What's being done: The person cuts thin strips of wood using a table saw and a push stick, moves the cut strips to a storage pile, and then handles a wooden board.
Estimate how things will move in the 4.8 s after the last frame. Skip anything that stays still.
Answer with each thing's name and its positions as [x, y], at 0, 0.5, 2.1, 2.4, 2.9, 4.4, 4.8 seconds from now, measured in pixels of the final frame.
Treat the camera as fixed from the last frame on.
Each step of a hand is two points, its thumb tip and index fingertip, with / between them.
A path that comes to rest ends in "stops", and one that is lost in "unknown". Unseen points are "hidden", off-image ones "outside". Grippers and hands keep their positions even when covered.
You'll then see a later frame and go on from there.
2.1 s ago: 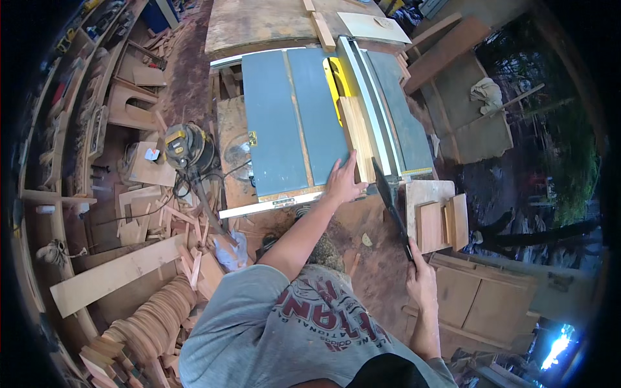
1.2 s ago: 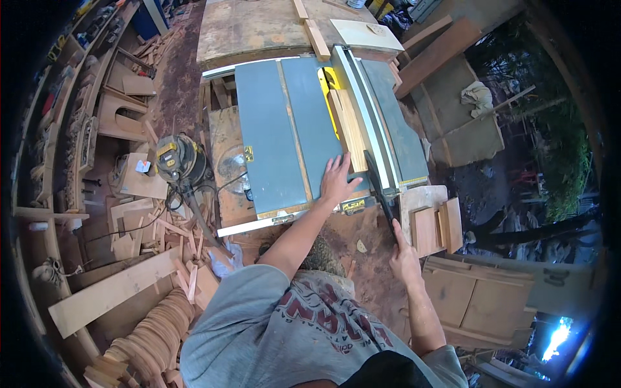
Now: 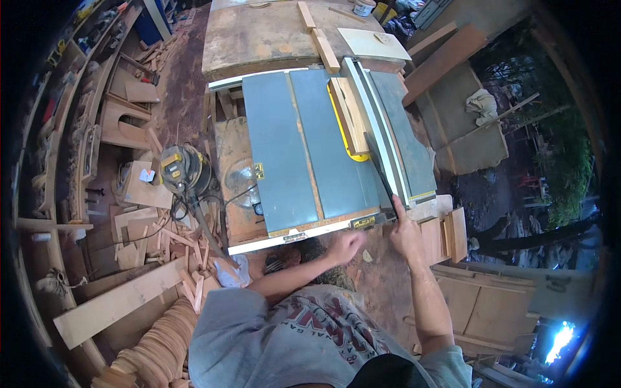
black push stick: [382, 175] [378, 164] [368, 110] [324, 104] [276, 189] [318, 22] [315, 17]
pale wood strip: [353, 114] [349, 106] [336, 75] stops
thin pale wood offcut: [343, 116] [343, 102] [343, 102] [328, 98] hidden hidden hidden
left hand: [360, 240]/[363, 235] [292, 217]/[304, 211] [255, 285]/[257, 285] [252, 283]/[254, 283] [227, 286]/[227, 287] [267, 141]/[254, 132] [270, 141]/[255, 132]
right hand: [399, 225]/[399, 194] [394, 213]/[392, 182] [388, 142]/[380, 122] [352, 115]/[336, 99] [326, 175]/[295, 167] [325, 31]/[323, 30] [321, 21]/[319, 23]

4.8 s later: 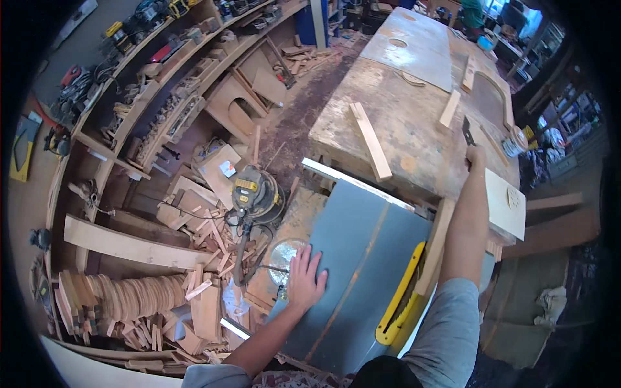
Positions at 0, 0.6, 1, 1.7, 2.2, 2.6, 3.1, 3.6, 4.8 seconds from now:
black push stick: [469, 139] [451, 134] [461, 113] [467, 99] [457, 120] [405, 121] [416, 87] [484, 140] [474, 260]
pale wood strip: [436, 244] [436, 244] [436, 244] [436, 244] [436, 244] [436, 244] [436, 244] [436, 244] [441, 156]
pale wood strip: [450, 109] [450, 109] [450, 109] [450, 109] [396, 92] [384, 92] [382, 87] [368, 118] [368, 118]
right hand: [471, 149]/[468, 149] [476, 159]/[469, 148] [471, 130]/[470, 125] [481, 108]/[481, 112] [501, 124]/[488, 119] [440, 131]/[431, 124] [432, 90]/[432, 89] [510, 182]/[505, 164] [456, 298]/[470, 288]

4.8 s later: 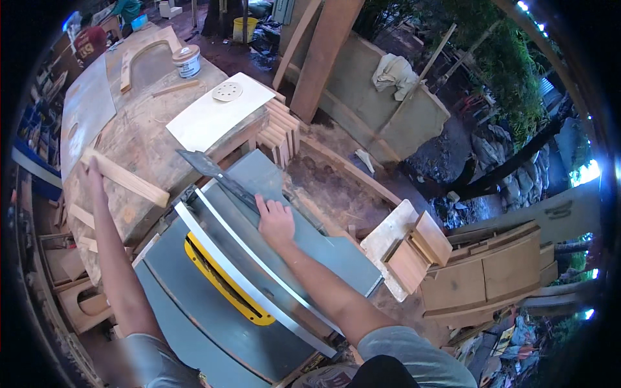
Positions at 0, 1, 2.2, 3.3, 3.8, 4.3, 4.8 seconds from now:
black push stick: [228, 182] [220, 174] [222, 180] [221, 180] [213, 179] hidden hidden
pale wood strip: [126, 178] [103, 199] [98, 201] [97, 213] [96, 219] hidden hidden
pale wood strip: [82, 217] [82, 217] [82, 217] [92, 233] [82, 235] hidden hidden
pale wood strip: [89, 244] [78, 225] [88, 220] [93, 223] [87, 226] hidden hidden
left hand: [91, 159]/[88, 159] [92, 217]/[80, 218] [108, 201]/[99, 193] [112, 216]/[88, 231] [106, 242]/[79, 240] unknown
right hand: [264, 215]/[259, 196] [269, 213]/[258, 190] [265, 217]/[254, 192] [264, 218]/[253, 193] [262, 215]/[250, 192] [249, 199]/[245, 178] [242, 258]/[225, 230]

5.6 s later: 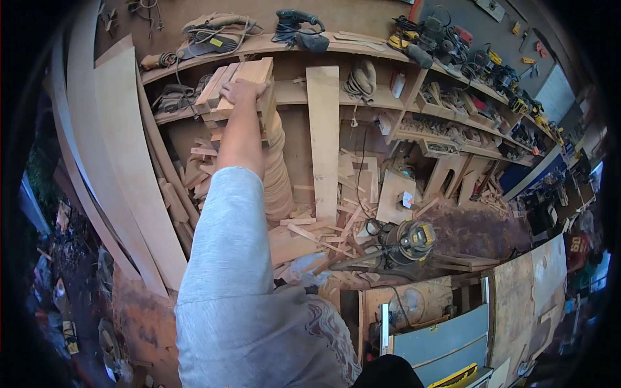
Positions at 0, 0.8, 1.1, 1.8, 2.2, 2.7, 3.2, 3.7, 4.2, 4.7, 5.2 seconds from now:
left hand: [263, 88]/[237, 81] [256, 97]/[250, 79] [328, 224]/[333, 210] [335, 310]/[338, 316] [335, 330]/[329, 323] [330, 343]/[326, 336] [382, 327]/[382, 333] [384, 340]/[382, 349] [375, 337]/[372, 349] [383, 343]/[375, 356] [370, 380]/[360, 383]

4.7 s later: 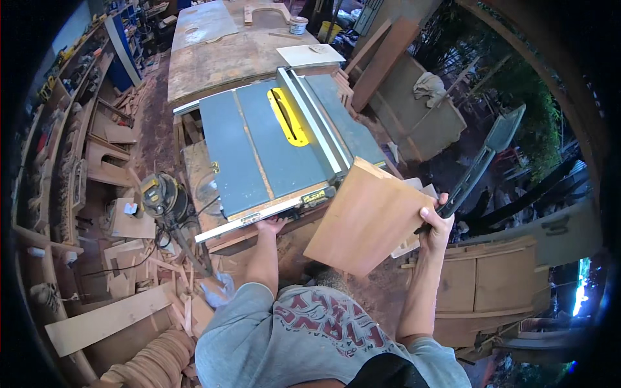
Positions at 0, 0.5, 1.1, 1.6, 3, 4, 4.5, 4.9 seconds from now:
black push stick: [475, 170] [465, 175] [363, 177] [359, 189] [349, 196] [322, 149] [312, 136] [300, 120]
wide reddish wooden board: [369, 219] [369, 219] [291, 192] [296, 180] [291, 154] [275, 121] [269, 109] [258, 106]
left hand: [253, 210]/[272, 210] [286, 221]/[299, 223] [275, 197]/[260, 187] [282, 187]/[266, 181] [290, 201]/[269, 171] [273, 160]/[261, 132] [266, 144]/[255, 120] [261, 135]/[250, 113]
right hand: [421, 208]/[439, 197] [436, 204]/[442, 193] [349, 229]/[356, 229] [336, 232]/[341, 230] [376, 248]/[374, 224] [347, 198]/[340, 174] [334, 183]/[328, 154] [320, 162]/[315, 136]

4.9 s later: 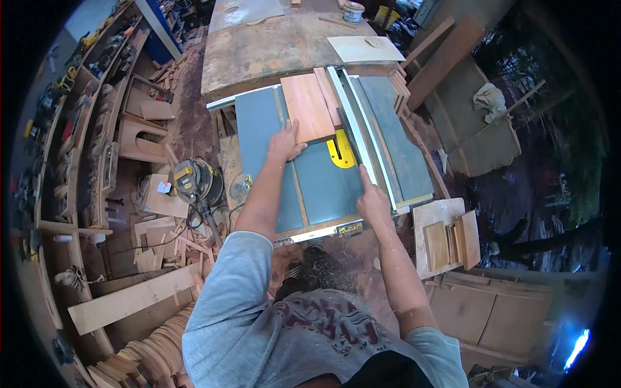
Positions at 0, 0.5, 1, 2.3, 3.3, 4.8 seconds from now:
black push stick: [351, 144] [373, 129] [396, 214] [392, 204] [376, 222] [348, 135]
wide reddish wooden board: [307, 108] [312, 183] [324, 199] [349, 200] [335, 160] [312, 113]
reddish wood strip: [328, 96] [312, 59] stops
left hand: [306, 147]/[296, 120] [313, 234]/[305, 207] [325, 249]/[305, 213] [344, 249]/[329, 213] [334, 204]/[320, 169] [314, 150]/[306, 124]
right hand: [366, 197]/[365, 165] [379, 180]/[386, 156] [391, 267]/[402, 249] [389, 259]/[390, 249] [392, 277]/[393, 252] [362, 179]/[360, 151]

